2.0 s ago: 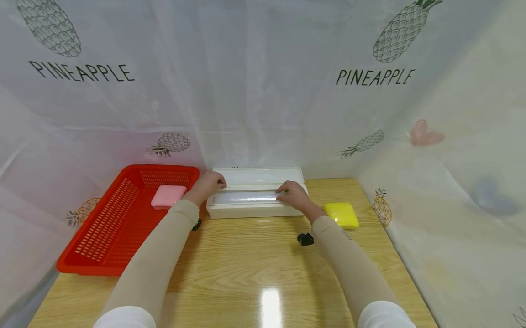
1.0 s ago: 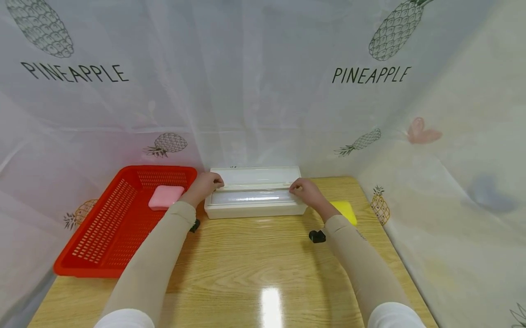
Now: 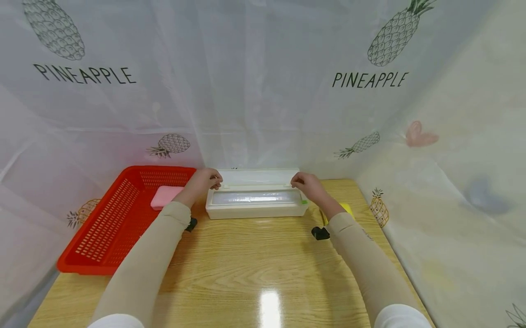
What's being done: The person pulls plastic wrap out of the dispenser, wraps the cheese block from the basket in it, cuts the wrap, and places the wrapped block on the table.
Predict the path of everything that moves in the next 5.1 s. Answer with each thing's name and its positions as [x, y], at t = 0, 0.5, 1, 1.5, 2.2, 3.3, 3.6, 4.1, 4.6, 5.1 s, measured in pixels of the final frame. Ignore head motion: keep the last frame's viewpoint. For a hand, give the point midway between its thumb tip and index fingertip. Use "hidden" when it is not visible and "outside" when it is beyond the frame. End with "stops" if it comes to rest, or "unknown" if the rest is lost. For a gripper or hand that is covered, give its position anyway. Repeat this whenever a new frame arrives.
clear plastic wrap sheet: [256, 187] [256, 183] [256, 178] [255, 170] [254, 159] [256, 170] [257, 181] [258, 201] [258, 225] [259, 238]
left hand: [220, 182] [219, 177] [216, 163] [209, 145] [202, 122] [195, 157] [195, 178] [192, 219] [189, 259] [196, 287]
right hand: [293, 185] [295, 178] [297, 163] [299, 144] [303, 120] [317, 150] [321, 168] [332, 203] [336, 245] [328, 271]

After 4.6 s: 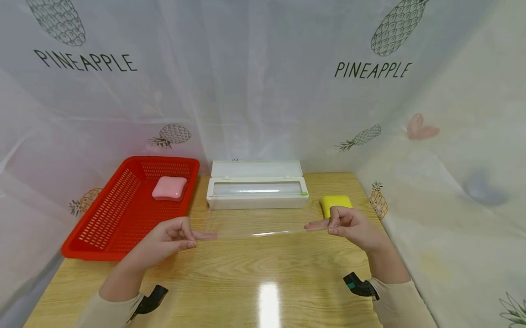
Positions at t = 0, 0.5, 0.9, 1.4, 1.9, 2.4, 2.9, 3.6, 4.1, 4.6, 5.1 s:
clear plastic wrap sheet: [259, 215] [260, 228] [259, 235] [258, 240] [258, 244] stops
left hand: [191, 247] [197, 275] [203, 286] [214, 296] [220, 297] [214, 268] [182, 197] [170, 187] unknown
right hand: [336, 235] [328, 260] [319, 270] [311, 277] [303, 277] [294, 243] [271, 207] [248, 224] [248, 241] [252, 245] [256, 243]

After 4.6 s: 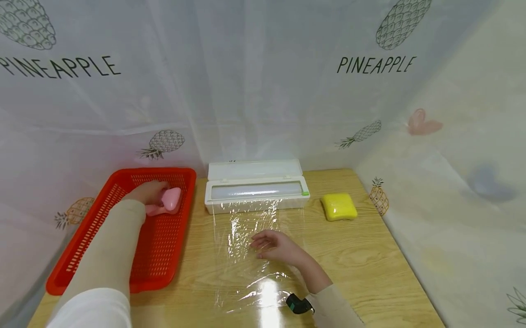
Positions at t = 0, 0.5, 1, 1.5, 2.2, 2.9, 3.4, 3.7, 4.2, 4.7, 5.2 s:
pink cheese block: [162, 192] [160, 191] [173, 191] [208, 216] [248, 242] [258, 246] [263, 247] [263, 249] [261, 250] stops
right hand: [255, 252] [259, 250] [257, 252] [251, 247] [255, 249] [272, 248] [278, 248] [274, 247] [271, 247] [271, 251] [270, 252]

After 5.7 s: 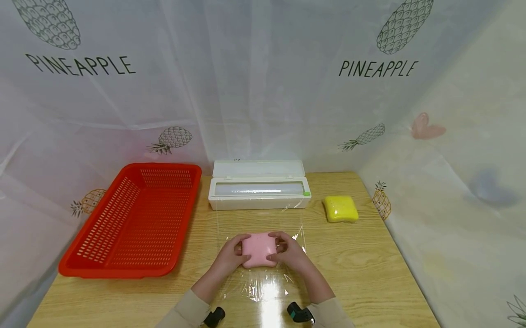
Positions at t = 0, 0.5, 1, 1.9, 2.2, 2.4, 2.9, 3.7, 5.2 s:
clear plastic wrap sheet: [261, 249] [261, 249] [261, 249] [261, 249] [261, 249] [260, 248] [260, 243] [260, 236] [260, 236]
left hand: [251, 250] [251, 256] [246, 258] [220, 306] [217, 307] [217, 307] [213, 292] [216, 256] [222, 262]
right hand: [269, 249] [269, 255] [273, 256] [307, 293] [309, 297] [310, 296] [315, 282] [309, 252] [302, 254]

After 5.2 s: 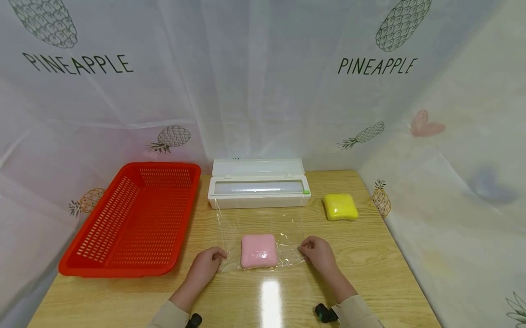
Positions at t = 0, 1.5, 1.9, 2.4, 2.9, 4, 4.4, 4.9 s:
clear plastic wrap sheet: [260, 235] [261, 234] [260, 234] [260, 233] [260, 229] [259, 222] stops
pink cheese block: [259, 251] [259, 249] [259, 250] [258, 249] [259, 243] [257, 226] [256, 223] [256, 219]
left hand: [222, 261] [256, 269] [255, 269] [255, 264] [252, 248] [250, 226] [250, 218] [243, 211]
right hand: [302, 252] [265, 274] [266, 269] [266, 257] [265, 250] [265, 224] [260, 221] [260, 215]

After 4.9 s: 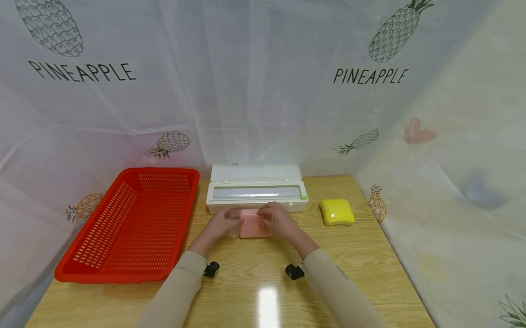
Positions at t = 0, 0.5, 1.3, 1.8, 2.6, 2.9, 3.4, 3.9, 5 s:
clear plastic wrap sheet: [258, 221] [258, 220] [259, 220] [275, 217] stops
left hand: [242, 216] [227, 217] [227, 213] [247, 207] [283, 196] [291, 195] [301, 199] stops
right hand: [258, 220] [259, 216] [261, 215] [281, 211] [305, 199] [303, 198] [305, 200] stops

